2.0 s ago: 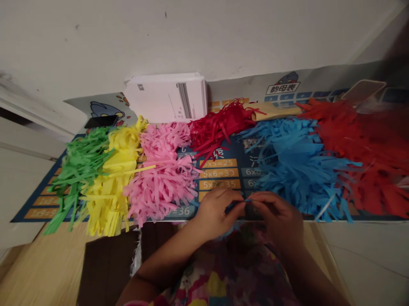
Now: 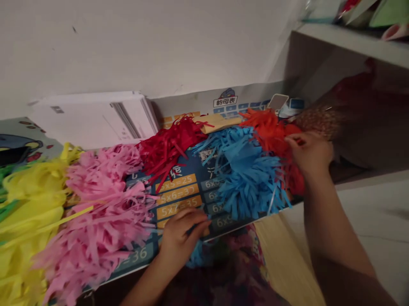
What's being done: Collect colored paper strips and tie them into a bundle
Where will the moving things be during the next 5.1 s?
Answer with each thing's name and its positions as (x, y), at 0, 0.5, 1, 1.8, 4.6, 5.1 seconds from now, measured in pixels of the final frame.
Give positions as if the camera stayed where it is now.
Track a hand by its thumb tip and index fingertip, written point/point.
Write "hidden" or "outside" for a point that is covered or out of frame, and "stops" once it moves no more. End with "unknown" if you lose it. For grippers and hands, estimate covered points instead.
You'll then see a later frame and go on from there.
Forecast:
blue paper tassel: (196, 252) (197, 254) (193, 267) (189, 263) hidden hidden
white string: (273, 196) (276, 196) (280, 177) (285, 144) (267, 163) (267, 163)
left hand: (209, 221)/(211, 222) (202, 216)/(199, 213) (198, 227)/(195, 218) (196, 220)/(191, 215) outside/(219, 296) (175, 287)/(188, 263)
right hand: (281, 144)/(282, 145) (289, 148)/(287, 147) unknown

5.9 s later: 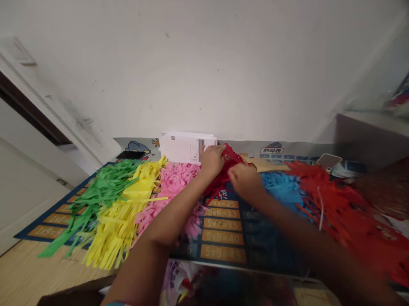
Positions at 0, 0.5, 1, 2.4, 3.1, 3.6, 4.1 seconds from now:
dark red fringed paper sheet: (227, 166) (223, 178) (248, 229) (242, 227) (242, 229) (234, 223) (233, 222)
left hand: (221, 156)/(227, 148) (197, 192)/(210, 176) (232, 238)/(236, 228) (224, 237)/(228, 234) (224, 230)/(225, 229) (222, 235)/(221, 234) (222, 219)/(218, 221)

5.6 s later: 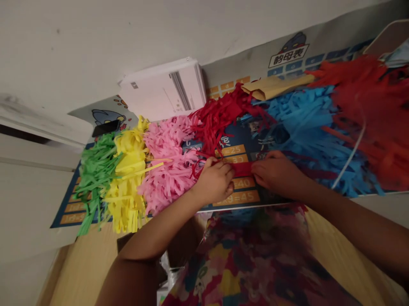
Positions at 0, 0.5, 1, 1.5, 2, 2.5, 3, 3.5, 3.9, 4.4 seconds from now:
dark red fringed paper sheet: (243, 170) (239, 167) (237, 168) (237, 168) (238, 166) (236, 168) stops
left hand: (232, 183)/(234, 174) (226, 172)/(226, 172) (223, 166)/(219, 172) (222, 166)/(219, 164) (232, 171)/(230, 167) (222, 173)/(222, 174) (222, 168)/(219, 172) (230, 174)/(231, 171) (231, 171)/(230, 171) (225, 173)/(224, 176)
right hand: (256, 173)/(256, 176) (254, 168)/(253, 172) (252, 162)/(258, 169) (253, 161)/(257, 164) (248, 163)/(249, 167) (253, 165)/(253, 167) (252, 163)/(256, 166) (246, 169)/(248, 172) (243, 166)/(244, 167) (248, 163)/(249, 164)

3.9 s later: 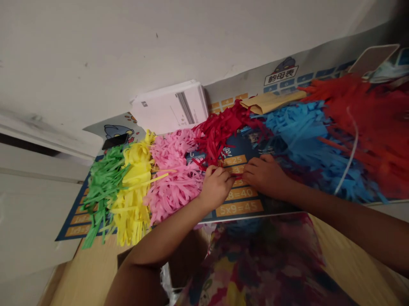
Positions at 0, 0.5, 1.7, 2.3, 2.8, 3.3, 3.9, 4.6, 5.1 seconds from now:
dark red fringed paper sheet: (238, 177) (239, 178) (239, 201) (265, 228) (260, 223) (251, 210) (248, 205) (222, 210) (224, 216)
left hand: (235, 180)/(234, 181) (228, 183)/(228, 185) (229, 200)/(239, 196) (255, 213)/(261, 211) (253, 200)/(257, 201) (245, 195)/(253, 190) (246, 189)/(247, 191) (222, 183)/(224, 189) (230, 181)/(236, 187)
right hand: (246, 176)/(247, 177) (251, 172)/(252, 173) (244, 194)/(241, 197) (261, 216)/(264, 209) (256, 199)/(258, 192) (249, 191)/(252, 193) (245, 183)/(250, 180) (270, 151)/(267, 151) (260, 161)/(259, 162)

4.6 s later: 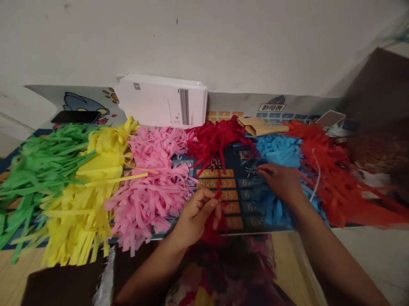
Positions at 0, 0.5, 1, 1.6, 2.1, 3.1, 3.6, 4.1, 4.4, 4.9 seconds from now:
white string: (318, 180) (318, 180) (318, 180) (318, 180) (318, 180) (318, 180) (317, 188) (246, 207) (241, 206) (240, 209)
dark red fringed paper sheet: (212, 228) (211, 235) (223, 238) (238, 212) (237, 213) (226, 228) (224, 239) (228, 236) stops
left hand: (216, 198)/(215, 204) (223, 196)/(226, 203) (238, 205)/(240, 206) (236, 212)/(238, 212) (238, 208)/(240, 208) (237, 201)/(240, 204) (238, 207)/(236, 211) (235, 205)/(226, 201) (231, 204)/(224, 203) (234, 207)/(227, 204)
right hand: (258, 172)/(254, 171) (250, 180)/(248, 180) (246, 206)/(245, 203) (243, 211)/(239, 208) (245, 207)/(239, 204) (303, 166)/(297, 168) (326, 144)/(332, 156) (253, 210)/(250, 217) (249, 211)/(243, 216) (246, 215)/(240, 216)

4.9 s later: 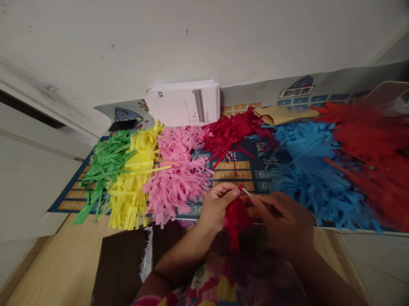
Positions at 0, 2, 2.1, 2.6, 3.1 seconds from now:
pink fringed paper sheet: hidden (183, 161) (182, 162) (174, 162) (171, 163)
left hand: (241, 191)/(237, 190) (177, 165)/(181, 165) (176, 165)/(178, 166) (170, 166)/(169, 167) (188, 189)/(185, 180)

